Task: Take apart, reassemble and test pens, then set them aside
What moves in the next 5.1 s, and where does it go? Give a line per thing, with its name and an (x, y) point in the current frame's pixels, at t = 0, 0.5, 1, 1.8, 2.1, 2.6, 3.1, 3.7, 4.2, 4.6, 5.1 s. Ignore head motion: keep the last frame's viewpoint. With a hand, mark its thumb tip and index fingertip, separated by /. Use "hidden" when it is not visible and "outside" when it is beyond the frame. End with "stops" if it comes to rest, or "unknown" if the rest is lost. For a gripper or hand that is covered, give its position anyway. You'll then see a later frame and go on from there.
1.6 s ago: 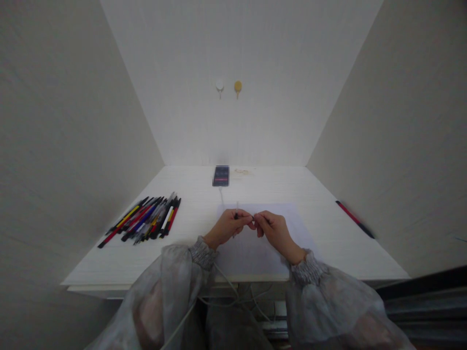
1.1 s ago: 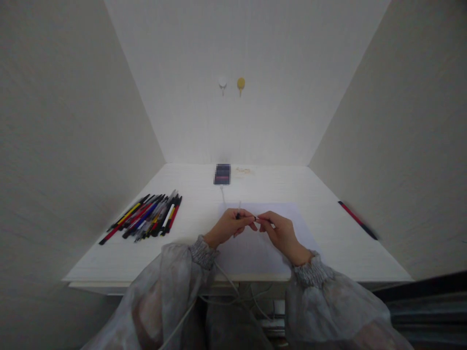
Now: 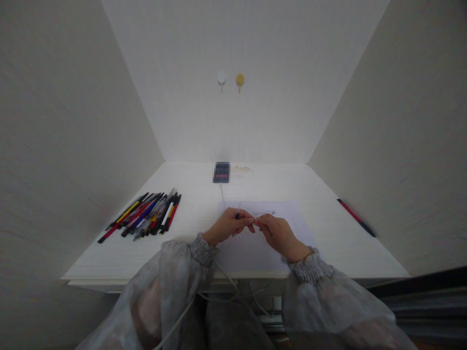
clear pen barrel: hidden hidden hidden (264, 214) (265, 216) (267, 212) (263, 216) (256, 212) (268, 200) (265, 202) (265, 203)
left hand: (254, 219)/(255, 224) (252, 214)/(256, 219) (253, 216)/(254, 216) (252, 215)/(249, 213) (250, 213)/(246, 211) (250, 212)/(247, 211) (251, 212)/(249, 210) (247, 205)/(249, 206) (248, 205)/(247, 207) (242, 201)/(246, 206) (250, 210)/(255, 209)
right hand: (260, 224)/(255, 225) (259, 220)/(255, 218) (260, 221)/(257, 221) (268, 218)/(266, 207) (274, 217)/(270, 216) (274, 213)/(269, 212) (267, 217)/(263, 217) (260, 220)/(257, 216) (270, 208)/(267, 204) (267, 212)/(264, 207) (273, 209)/(267, 204)

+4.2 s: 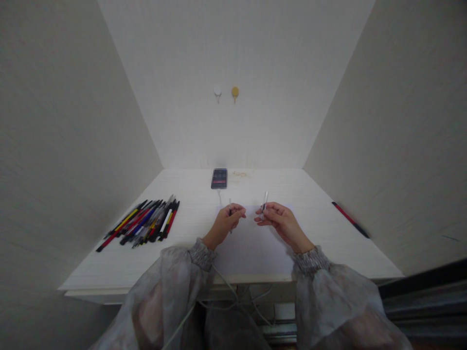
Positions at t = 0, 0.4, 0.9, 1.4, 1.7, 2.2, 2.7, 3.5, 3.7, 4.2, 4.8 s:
thin pen refill: (231, 214) (235, 213) (242, 212) (243, 215) (243, 215) (245, 217) stops
clear pen barrel: (264, 204) (261, 206) (262, 208) (266, 211) (266, 216) (264, 218) (263, 219) stops
left hand: (245, 210)/(244, 211) (239, 206)/(244, 210) (247, 215)/(252, 214) (249, 219)/(252, 218) (247, 219)/(249, 217) (247, 220)/(248, 216) (246, 220)/(249, 219) stops
right hand: (266, 212)/(263, 208) (263, 216)/(261, 211) (269, 213)/(263, 208) (273, 214)/(266, 212) (272, 217)/(266, 216) (269, 220)/(263, 218) (268, 220)/(262, 218) (267, 221)/(261, 219) stops

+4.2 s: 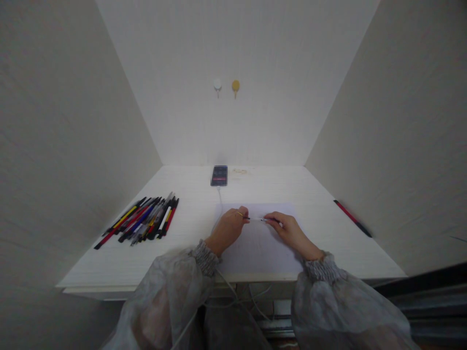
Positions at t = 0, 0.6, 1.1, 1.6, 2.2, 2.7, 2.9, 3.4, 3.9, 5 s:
clear pen barrel: (262, 220) (262, 220) (263, 220) (264, 218) (265, 219) (263, 220) (263, 221) (264, 222) (271, 218) (270, 222)
left hand: (248, 221)/(247, 217) (249, 221)/(247, 218) (248, 220)/(247, 220) (247, 219)/(247, 220) (248, 219)/(249, 219) (247, 219)/(249, 220) (247, 219)/(249, 221) (247, 221)/(249, 222) (245, 217)/(247, 218) (241, 213)/(243, 212)
right hand: (268, 221)/(263, 219) (269, 220)/(263, 221) (270, 219)/(265, 219) (272, 219)/(271, 218) (270, 218)/(269, 220) (271, 218)/(269, 222) (270, 218)/(269, 222) (270, 218)/(270, 223) (274, 214)/(274, 216) (274, 223)/(272, 220)

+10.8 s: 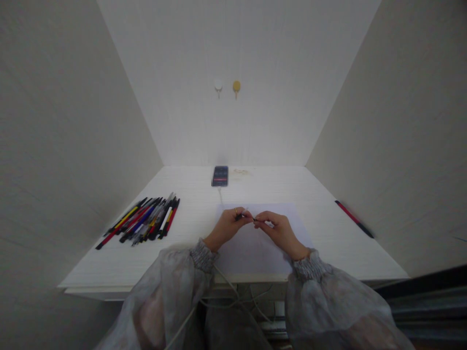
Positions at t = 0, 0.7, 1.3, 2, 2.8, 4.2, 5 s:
clear pen barrel: hidden hidden hidden (265, 225) (267, 220) (259, 210) (260, 215)
left hand: (252, 219)/(252, 220) (252, 218)/(251, 215) (254, 223)/(255, 220) (252, 220)/(252, 220) (251, 221)/(251, 220) (245, 209)/(245, 214) (246, 214)/(245, 216)
right hand: (257, 222)/(255, 223) (259, 219)/(259, 218) (255, 225)/(257, 218) (272, 226)/(271, 225) (268, 222)/(265, 222) (264, 217)/(260, 214) (266, 219)/(259, 216)

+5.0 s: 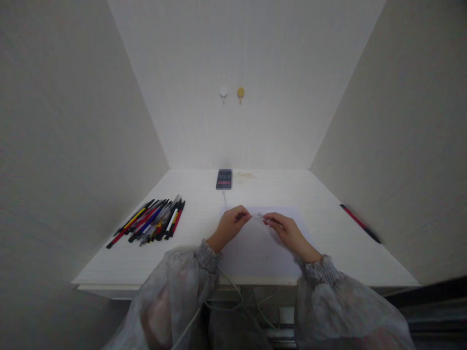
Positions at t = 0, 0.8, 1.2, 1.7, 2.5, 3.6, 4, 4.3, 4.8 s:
thin pen refill: (243, 216) (247, 219) (250, 221) (252, 222) (254, 223) (251, 219) (252, 220) (250, 218) (253, 221)
left hand: (250, 216)/(248, 219) (250, 221)/(250, 221) (250, 223)/(255, 222) (254, 226)/(254, 222) (254, 226)/(253, 222) (252, 221)/(252, 219) (253, 223)/(253, 220) (252, 221)/(253, 218) (255, 225)/(253, 216)
right hand: (270, 222)/(263, 218) (271, 222)/(265, 219) (270, 225)/(267, 216) (269, 225)/(268, 217) (269, 226)/(267, 219) (276, 221)/(273, 221) (277, 220)/(274, 222) (274, 222)/(271, 214) (273, 222)/(269, 221)

